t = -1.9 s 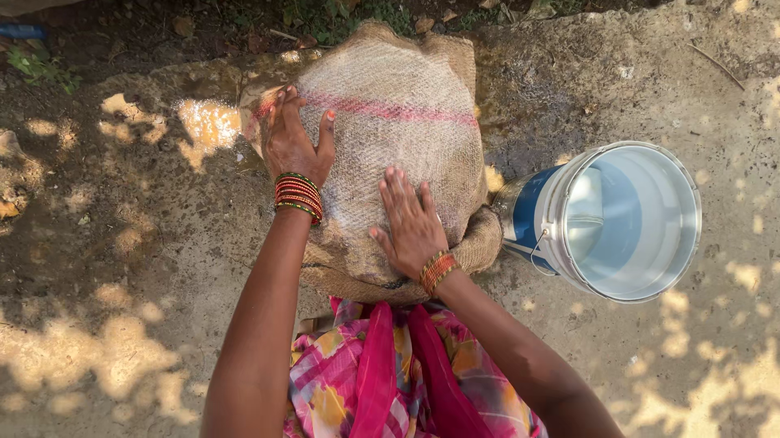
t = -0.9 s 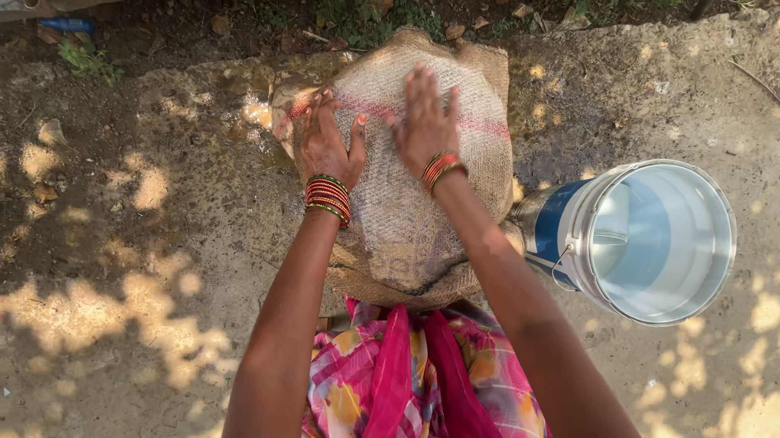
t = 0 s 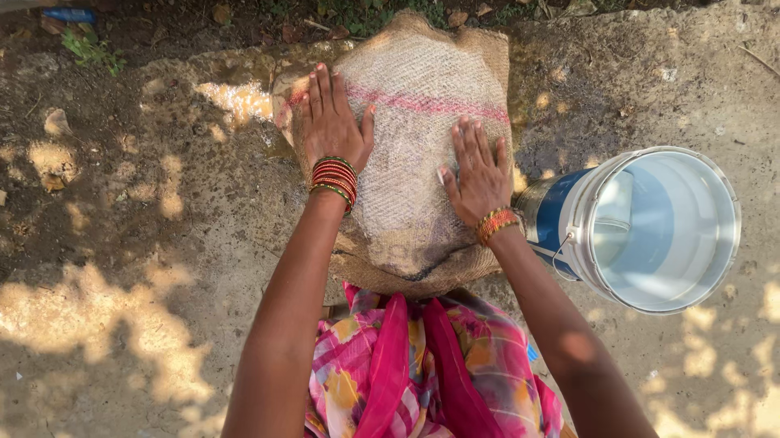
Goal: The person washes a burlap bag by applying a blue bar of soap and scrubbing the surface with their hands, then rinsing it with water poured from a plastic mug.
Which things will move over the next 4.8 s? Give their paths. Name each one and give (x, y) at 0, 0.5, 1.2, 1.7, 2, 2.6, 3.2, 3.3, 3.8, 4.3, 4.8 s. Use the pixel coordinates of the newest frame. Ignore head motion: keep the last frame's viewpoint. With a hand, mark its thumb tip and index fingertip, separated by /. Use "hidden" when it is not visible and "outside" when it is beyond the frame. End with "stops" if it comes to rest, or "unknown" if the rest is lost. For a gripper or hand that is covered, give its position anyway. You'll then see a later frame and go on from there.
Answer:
left hand: (361, 106)/(331, 77) (394, 168)/(367, 127) (383, 119)/(352, 80) (389, 108)/(363, 66) (453, 186)/(444, 141) (439, 163)/(426, 117) (433, 145)/(422, 100) (407, 90)/(387, 45) (424, 122)/(409, 76) (446, 174)/(437, 131) (448, 215)/(442, 170)
right hand: (434, 171)/(447, 130) (460, 154)/(454, 120) (462, 156)/(453, 123) (466, 162)/(455, 129) (473, 156)/(461, 123) (474, 158)/(463, 125) stops

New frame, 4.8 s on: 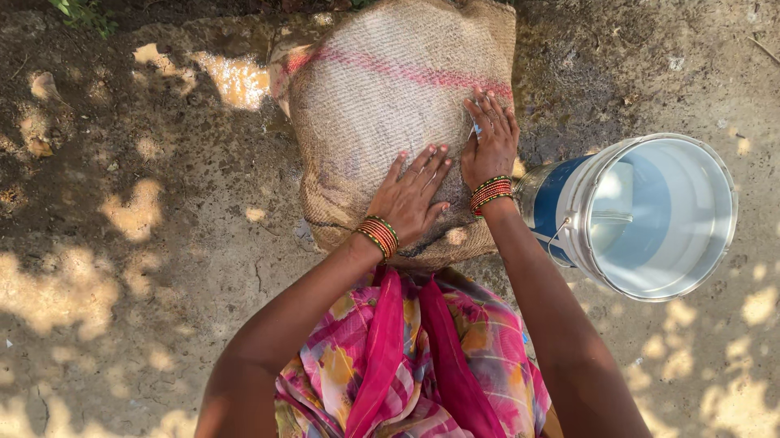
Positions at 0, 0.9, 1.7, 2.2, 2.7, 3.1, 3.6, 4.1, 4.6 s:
left hand: (445, 190)/(441, 144) (371, 86)/(338, 44) (462, 193)/(452, 144) (451, 155)/(435, 106) (429, 109)/(406, 59) (417, 55)/(400, 4) (420, 71)/(409, 24) (428, 166)/(400, 122) (350, 143)/(328, 114)
right hand: (475, 132)/(466, 102) (476, 133)/(465, 103) (476, 134)/(466, 103) (476, 135)/(466, 103) (477, 133)/(467, 100) (475, 136)/(465, 105) (475, 138)/(463, 106) (474, 134)/(461, 110) (384, 180)/(406, 135)

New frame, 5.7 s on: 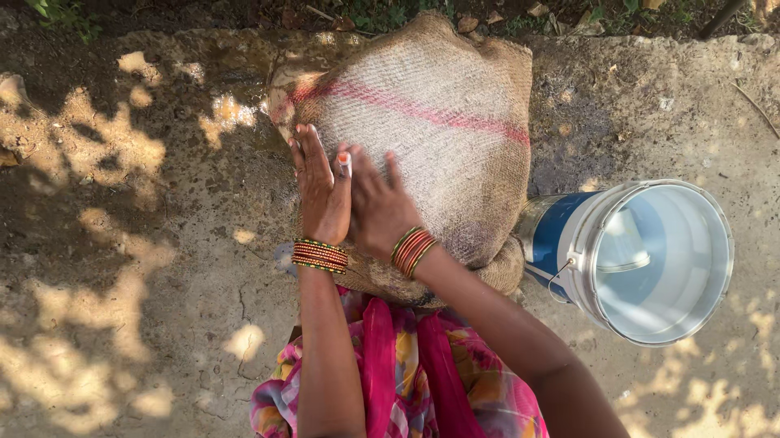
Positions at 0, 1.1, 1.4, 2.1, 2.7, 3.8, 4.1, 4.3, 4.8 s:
left hand: (348, 157)/(305, 124) (330, 162)/(273, 132) (338, 160)/(281, 131) (352, 158)/(293, 130) (359, 161)/(299, 130) (356, 160)/(300, 128) (343, 160)/(294, 130) (347, 158)/(295, 127) (350, 157)/(300, 128)
right hand: (349, 202)/(355, 146) (339, 196)/(325, 140) (383, 79)/(403, 30) (390, 251)/(408, 204) (403, 159)/(429, 118) (440, 148)/(471, 106) (329, 118)/(323, 78) (456, 71)/(473, 33) (426, 260)/(438, 219)

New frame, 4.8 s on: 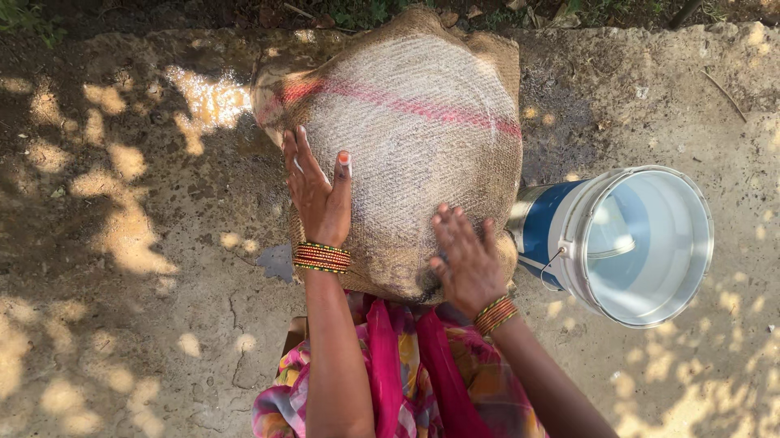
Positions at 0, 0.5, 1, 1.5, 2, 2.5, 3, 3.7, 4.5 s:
burlap bag with red stripe: (402, 156) (407, 153) (400, 154) (406, 153) (404, 156) (399, 171) (401, 159) stops
left hand: (350, 152)/(295, 124) (332, 157)/(291, 127) (336, 157)/(290, 127) (354, 153)/(293, 127) stops
right hand: (429, 252)/(438, 210) (343, 216)/(330, 165) (378, 192)/(394, 142) (525, 110)/(539, 86) (573, 241)/(566, 241) (557, 208)/(548, 207) (530, 197)/(515, 188) (370, 193)/(393, 143) (412, 197)/(439, 151)

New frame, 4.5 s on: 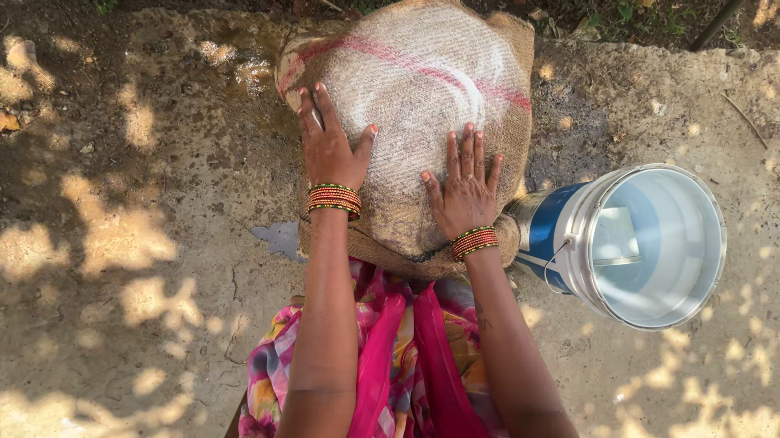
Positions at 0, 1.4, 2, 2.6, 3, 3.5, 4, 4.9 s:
burlap bag with red stripe: (412, 140) (437, 155) (455, 143) (448, 151) (447, 156) (447, 170) (465, 150) (439, 169)
left hand: (375, 130)/(313, 83) (436, 241)/(426, 242) (312, 224)/(291, 174) (315, 233)/(286, 194) (297, 211)/(292, 225) (252, 193)/(255, 188) (294, 70)/(296, 77) (355, 173)/(316, 180)
right hand: (425, 173)/(454, 132) (506, 113)/(526, 60) (570, 220)/(577, 215) (516, 259)/(514, 245) (503, 286)/(502, 278) (558, 254)/(560, 245) (599, 155)/(622, 133) (500, 154)/(568, 119)

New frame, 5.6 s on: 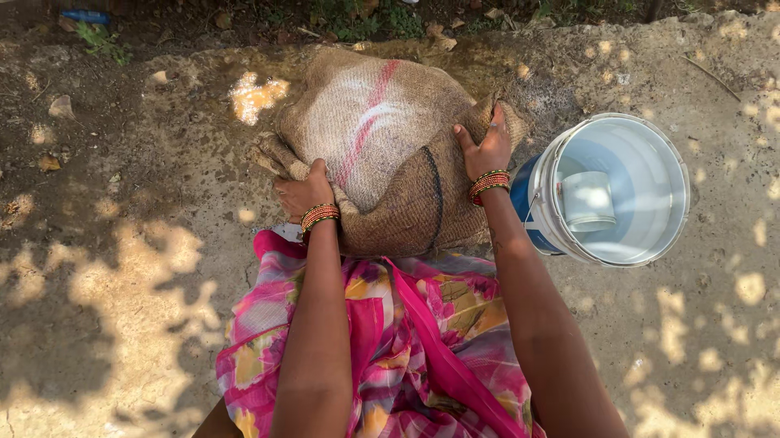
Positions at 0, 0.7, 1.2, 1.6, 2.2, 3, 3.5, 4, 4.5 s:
burlap bag with red stripe: (390, 156) (395, 158) (410, 228) (372, 238) (375, 220) (380, 216) (383, 225) (377, 223) (392, 220)
left hand: (322, 162)/(272, 180) (262, 171)/(238, 186) (190, 317)/(194, 325) (363, 187)/(332, 165) (352, 176)/(347, 145) (340, 166)/(338, 134) (345, 159)/(338, 130) (360, 166)/(349, 134) (325, 68)/(302, 84)
right hand: (454, 127)/(501, 102) (484, 205)/(498, 202) (660, 254)/(646, 255) (493, 162)/(494, 163) (367, 158)/(374, 112) (378, 162)/(383, 122) (356, 180)/(352, 139) (389, 107)/(406, 67) (379, 183)/(379, 141)

